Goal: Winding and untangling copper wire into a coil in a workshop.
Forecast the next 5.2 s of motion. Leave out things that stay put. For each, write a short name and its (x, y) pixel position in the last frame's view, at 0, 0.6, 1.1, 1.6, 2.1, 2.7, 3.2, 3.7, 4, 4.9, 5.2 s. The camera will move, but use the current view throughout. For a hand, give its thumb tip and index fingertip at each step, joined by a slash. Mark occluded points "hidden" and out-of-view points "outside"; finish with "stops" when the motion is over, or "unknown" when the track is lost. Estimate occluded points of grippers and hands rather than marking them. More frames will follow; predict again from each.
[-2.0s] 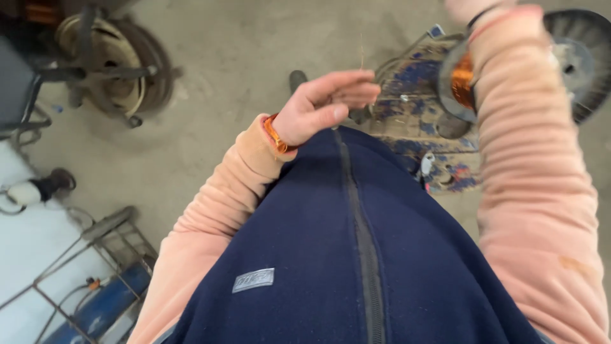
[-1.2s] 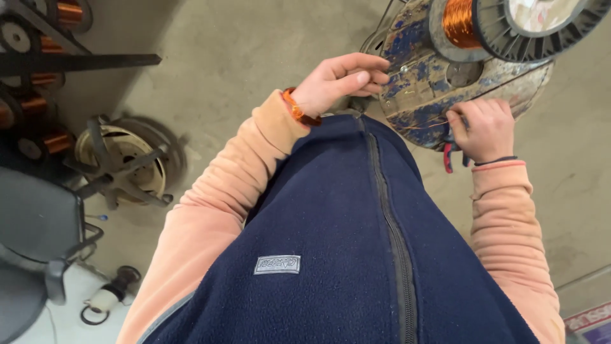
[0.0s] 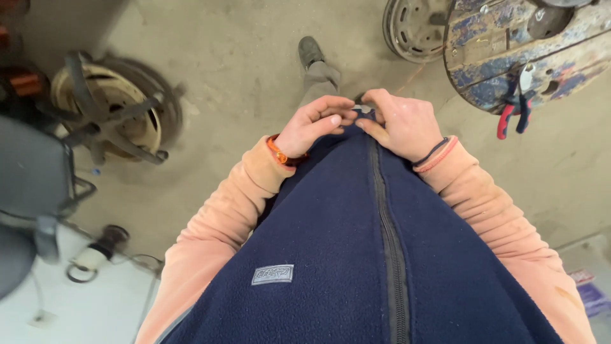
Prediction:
copper wire coil: (280, 154) (333, 147) (355, 135) (351, 123) (348, 121) (348, 120) (363, 109) (373, 101) (374, 102) (358, 104) (349, 102)
red and blue handled cutting pliers: (517, 100) (517, 100) (563, 28) (447, 105) (438, 115) (488, 91) (408, 86) (411, 82) (418, 88) (457, 90) (476, 75)
left hand: (339, 117)/(352, 102) (390, 100)/(396, 85) (415, 101)/(420, 82) (417, 97)/(427, 64) (413, 104)/(414, 98) (394, 95)/(406, 78) (413, 96)/(419, 87) (414, 86)/(416, 72) (404, 86)/(412, 72) (401, 89)/(411, 73) (417, 79)/(430, 61)
right hand: (361, 122)/(369, 107) (461, 68)/(464, 52) (534, 52)/(566, 31) (451, 134)/(431, 116) (447, 140)/(424, 120) (477, 123)/(467, 87) (427, 73)/(406, 58) (436, 66)/(415, 46) (445, 69)/(434, 58) (449, 107)/(439, 95) (462, 112)/(454, 66)

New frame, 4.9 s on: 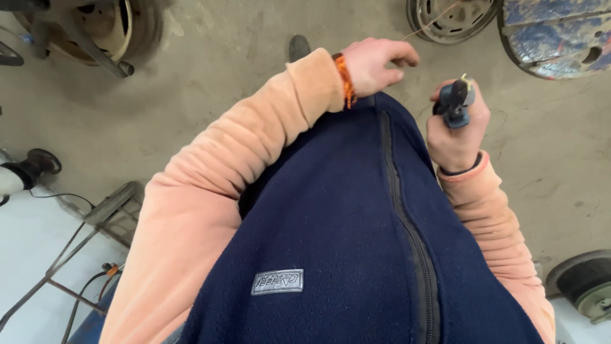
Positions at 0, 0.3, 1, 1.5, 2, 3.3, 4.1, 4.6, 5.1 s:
copper wire coil: (346, 81) (338, 77) (325, 113) (326, 94) (360, 90) (371, 92) (375, 52) stops
red and blue handled cutting pliers: (456, 103) (479, 93) (386, 105) (382, 110) (411, 126) (562, 61) stops
left hand: (397, 80)/(413, 65) (419, 75)/(439, 59) (367, 7)/(411, 0) (388, 6)/outside (404, 8)/outside (412, 43)/(422, 23) (404, 28)/(409, 21) unknown
right hand: (439, 118)/(435, 102) (450, 128)/(460, 74) (352, 125)/(350, 93) (339, 120)/(355, 98) (377, 112)/(406, 91) (379, 111)/(381, 78) (392, 66)/(402, 38) (392, 77)/(397, 70) (394, 69)/(403, 72)

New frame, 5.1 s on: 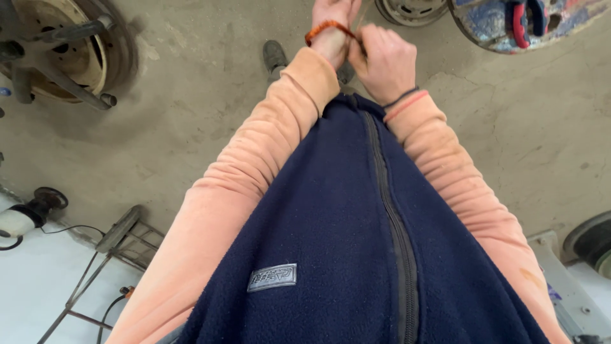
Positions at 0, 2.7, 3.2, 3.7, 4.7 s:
copper wire coil: (330, 29) (319, 4) (338, 4) (338, 7) (346, 2)
left hand: outside (364, 1)/(368, 5) outside outside (368, 12)/(370, 16)

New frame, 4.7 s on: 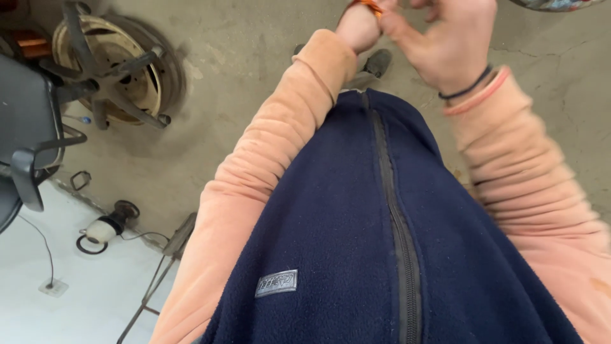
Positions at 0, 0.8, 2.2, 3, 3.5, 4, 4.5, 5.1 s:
copper wire coil: (370, 7) (376, 11) (363, 3) (351, 39) (343, 64) (336, 43) (329, 55) (336, 36)
left hand: (395, 14)/(398, 17) outside (379, 12)/outside (358, 89)/(363, 54) (348, 100)/(352, 88) (350, 86)/(355, 61) (358, 84)/(360, 72) (363, 83)/(373, 51)

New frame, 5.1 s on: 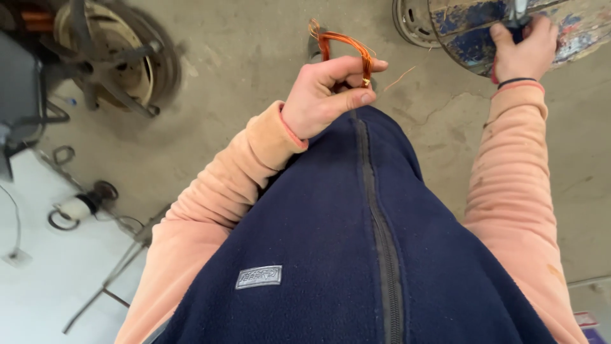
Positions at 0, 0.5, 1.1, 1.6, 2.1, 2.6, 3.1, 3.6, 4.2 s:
copper wire coil: (347, 55) (360, 58) (345, 62) (343, 60) (351, 59) (354, 54) (361, 56) (354, 51) (355, 52)
red and blue handled cutting pliers: (516, 24) (439, 112) (416, 97) (410, 90) (411, 96) (426, 101) (473, 78) (418, 81) (418, 84)
left hand: (369, 96)/(379, 69) (370, 102)/(391, 63) (364, 101)/(371, 83) (363, 96)/(362, 88) (367, 97)/(372, 87) (367, 91)/(374, 80) (368, 96)/(381, 69) (366, 90)/(374, 75) (371, 91)/(373, 78)
right hand: (496, 34)/(525, 19) (425, 124)/(430, 104) (456, 112)/(450, 78) (451, 103)/(455, 75) (442, 106)/(441, 102) (409, 118)/(410, 104) (468, 106)/(483, 75) (453, 93)/(450, 60) (458, 95)/(454, 63)

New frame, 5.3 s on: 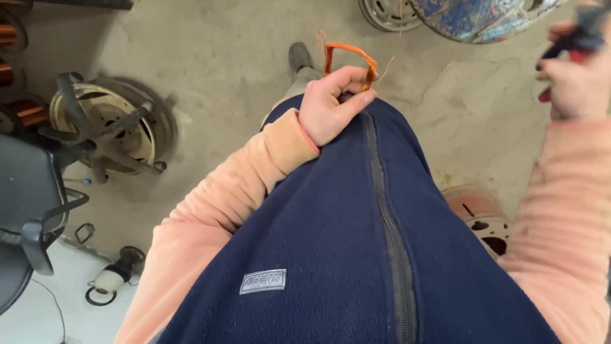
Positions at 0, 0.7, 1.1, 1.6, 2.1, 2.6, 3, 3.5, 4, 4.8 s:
copper wire coil: (351, 61) (329, 85) (321, 85) (320, 85) (307, 83) (220, 104) (143, 88) (222, 127) (294, 64) outside
red and blue handled cutting pliers: (576, 43) outside (483, 36) stops
left hand: (369, 97)/(368, 80) (341, 104)/(350, 101) (333, 103)/(342, 93) (327, 113)/(335, 93) (314, 112)/(325, 79) (227, 117)/(239, 119) (160, 91)/(167, 83) (223, 142)/(228, 136) (283, 82)/(296, 93) outside
right hand: (544, 78)/(561, 45) outside (348, 100)/(344, 73) (324, 95)/(329, 85) (312, 103)/(318, 96) (272, 104)/(273, 73) (258, 125)/(266, 117) (348, 163)/(355, 161) (454, 152)/(454, 160) (453, 133)/(449, 143)

